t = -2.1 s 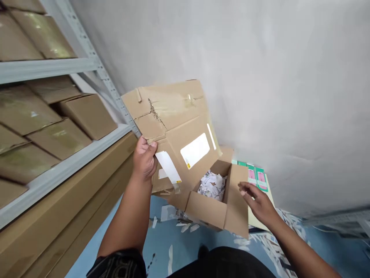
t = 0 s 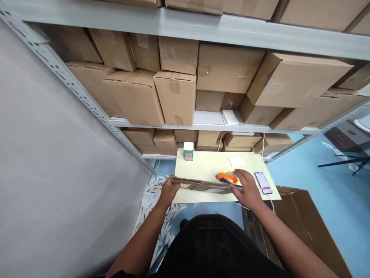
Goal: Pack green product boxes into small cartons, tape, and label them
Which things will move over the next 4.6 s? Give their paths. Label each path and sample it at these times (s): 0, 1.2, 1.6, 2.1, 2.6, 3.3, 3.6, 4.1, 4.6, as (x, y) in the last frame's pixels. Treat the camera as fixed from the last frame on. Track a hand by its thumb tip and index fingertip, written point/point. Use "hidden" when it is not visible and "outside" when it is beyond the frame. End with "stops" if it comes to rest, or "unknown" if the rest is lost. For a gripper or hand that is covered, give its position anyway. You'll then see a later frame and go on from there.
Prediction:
small brown carton with white labels: (202, 185) (201, 187) (203, 187) (203, 189) (202, 181) (213, 180) (213, 184) (213, 187) (213, 187)
orange and blue tape dispenser: (227, 178) (227, 178) (227, 178) (227, 178) (229, 179) (239, 166) (214, 171) (211, 173) (210, 175)
left hand: (180, 183)/(179, 180) (187, 180)/(183, 173) (186, 181)/(189, 175) (190, 182)/(186, 175) (189, 173)/(186, 166) (199, 170)/(194, 162) (198, 170)/(196, 166) (201, 168)/(201, 171) (201, 171)/(200, 174)
right hand: (232, 184)/(232, 172) (221, 199)/(218, 186) (219, 186)/(226, 184) (224, 182)/(226, 182) (227, 182)/(229, 179) (245, 162)/(247, 171) (217, 165)/(224, 172) (212, 167)/(220, 172) (212, 170)/(219, 174)

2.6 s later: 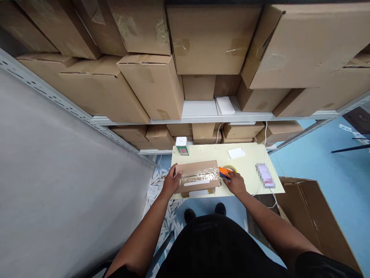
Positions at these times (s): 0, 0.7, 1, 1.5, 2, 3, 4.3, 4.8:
small brown carton with white labels: (198, 178) (209, 177) (208, 181) (208, 185) (208, 185) (207, 180) stops
orange and blue tape dispenser: (227, 173) (234, 162) (207, 169) (202, 171) (202, 173) (207, 169) (212, 165) (204, 166)
left hand: (181, 172)/(178, 164) (191, 169)/(186, 160) (188, 169)/(187, 165) (191, 168)/(191, 171) (192, 170)/(192, 173) (184, 165)/(184, 166) (189, 156)/(187, 160) (185, 166)/(186, 168)
right hand: (224, 178)/(226, 174) (240, 160)/(242, 168) (209, 164)/(217, 171) (203, 166)/(213, 171) (203, 169)/(212, 172) (208, 165)/(217, 168) (213, 161)/(222, 166) (205, 163)/(214, 165)

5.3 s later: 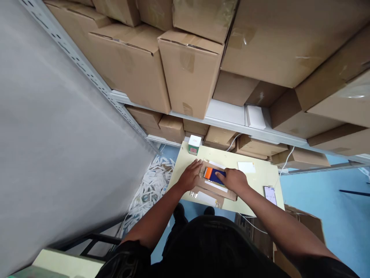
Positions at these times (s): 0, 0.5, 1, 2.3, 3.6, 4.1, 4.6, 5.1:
small brown carton with white labels: (213, 186) (214, 185) (216, 184) (215, 184) (216, 187) (219, 181) (216, 183) (217, 186)
orange and blue tape dispenser: (214, 175) (215, 173) (259, 192) hidden (247, 187) stops
left hand: (198, 174)/(203, 164) (200, 178)/(206, 167) (201, 177)/(205, 167) (202, 177)/(200, 167) (199, 176)/(200, 179) (202, 181)/(201, 177) (213, 195)/(199, 172) (212, 191)/(206, 169)
right hand: (216, 172)/(225, 176) (219, 172)/(226, 176) (266, 191)/(272, 198) unknown

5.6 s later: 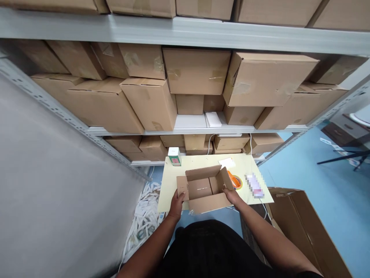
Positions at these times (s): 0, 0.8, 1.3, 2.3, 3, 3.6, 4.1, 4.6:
small brown carton with white labels: (205, 189) outside outside outside hidden outside outside (165, 231)
crumpled white paper wad: hidden hidden hidden hidden hidden outside outside (165, 211)
right hand: (224, 189)/(222, 187) (203, 213)/(207, 213) outside outside outside outside (196, 247)/(200, 245) (203, 207)/(206, 210)

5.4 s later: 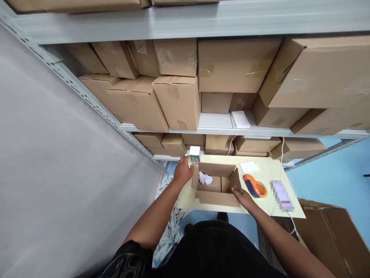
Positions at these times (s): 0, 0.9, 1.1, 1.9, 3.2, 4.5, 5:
small brown carton with white labels: (216, 185) (218, 183) (218, 183) (218, 183) (231, 187) outside outside
green product box: (194, 155) (193, 151) (214, 175) (223, 182) (220, 190) outside outside
crumpled white paper wad: (205, 178) (205, 178) hidden hidden (212, 180) outside outside
left hand: (191, 166)/(190, 157) (185, 149)/(181, 143) (199, 170)/(192, 164) (210, 178)/(210, 177) (209, 196)/(206, 190) unknown
right hand: (233, 188)/(233, 188) (240, 184)/(239, 181) (230, 177)/(229, 173) (238, 185)/(244, 174) (242, 190)/(239, 192) outside/(162, 275) outside

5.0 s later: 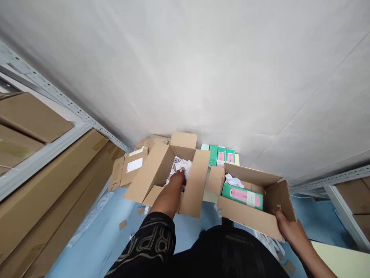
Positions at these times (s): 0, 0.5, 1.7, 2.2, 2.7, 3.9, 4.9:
small brown carton with white labels: (251, 198) (254, 181) outside hidden hidden hidden hidden
green product box: (243, 196) (241, 184) (289, 252) outside outside hidden hidden
crumpled white paper wad: (234, 181) (233, 172) (278, 217) outside outside hidden hidden
crumpled white paper wad: hidden hidden (268, 218) outside outside outside hidden
right hand: (275, 210)/(273, 211) (270, 190)/(268, 192) outside outside outside outside unknown

